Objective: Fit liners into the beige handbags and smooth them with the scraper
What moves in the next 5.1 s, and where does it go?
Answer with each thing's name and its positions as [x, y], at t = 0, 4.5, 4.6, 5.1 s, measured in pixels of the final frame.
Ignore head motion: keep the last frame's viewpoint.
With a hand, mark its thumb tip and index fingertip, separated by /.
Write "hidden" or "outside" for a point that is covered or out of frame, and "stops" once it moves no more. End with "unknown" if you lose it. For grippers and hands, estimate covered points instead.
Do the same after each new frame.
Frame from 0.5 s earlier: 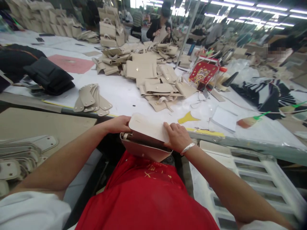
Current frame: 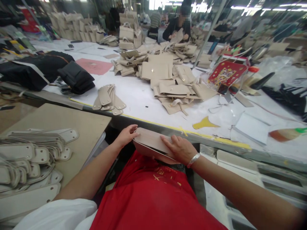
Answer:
cream oblong liner panel: [153, 141] [159, 147] [154, 148] [155, 148]
left hand: [140, 133]/[138, 126] [135, 137]/[131, 143] [135, 138]/[130, 143] [135, 136]/[129, 140]

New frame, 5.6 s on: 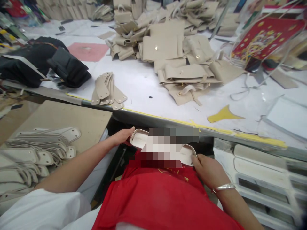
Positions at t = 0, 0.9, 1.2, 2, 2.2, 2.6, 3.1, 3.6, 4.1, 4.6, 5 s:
left hand: [137, 131]/[135, 139] [135, 139]/[131, 142] [135, 139]/[133, 142] [134, 136]/[132, 139] [135, 136]/[133, 139] [138, 138]/[133, 141] [136, 136]/[133, 140] [135, 133]/[135, 136] [140, 134]/[134, 136] [168, 152]/[169, 147] [181, 171]/[189, 161]

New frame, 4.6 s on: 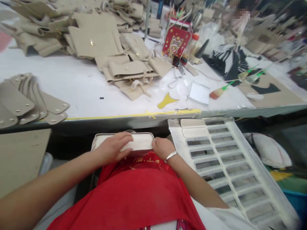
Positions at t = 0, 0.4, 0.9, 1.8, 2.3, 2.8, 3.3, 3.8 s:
left hand: [128, 146]/[129, 141] [145, 156]/[149, 145] [144, 156]/[148, 146] [144, 154]/[149, 144] [145, 154]/[148, 145] [147, 155]/[150, 144] [89, 139]/[86, 145] [96, 142]/[91, 145]
right hand: [153, 140]/[155, 145] [153, 141]/[155, 145] [152, 139]/[154, 144] [152, 139]/[155, 146] [151, 138]/[154, 144] [148, 138]/[154, 142] [144, 141]/[152, 147] [145, 141]/[152, 146]

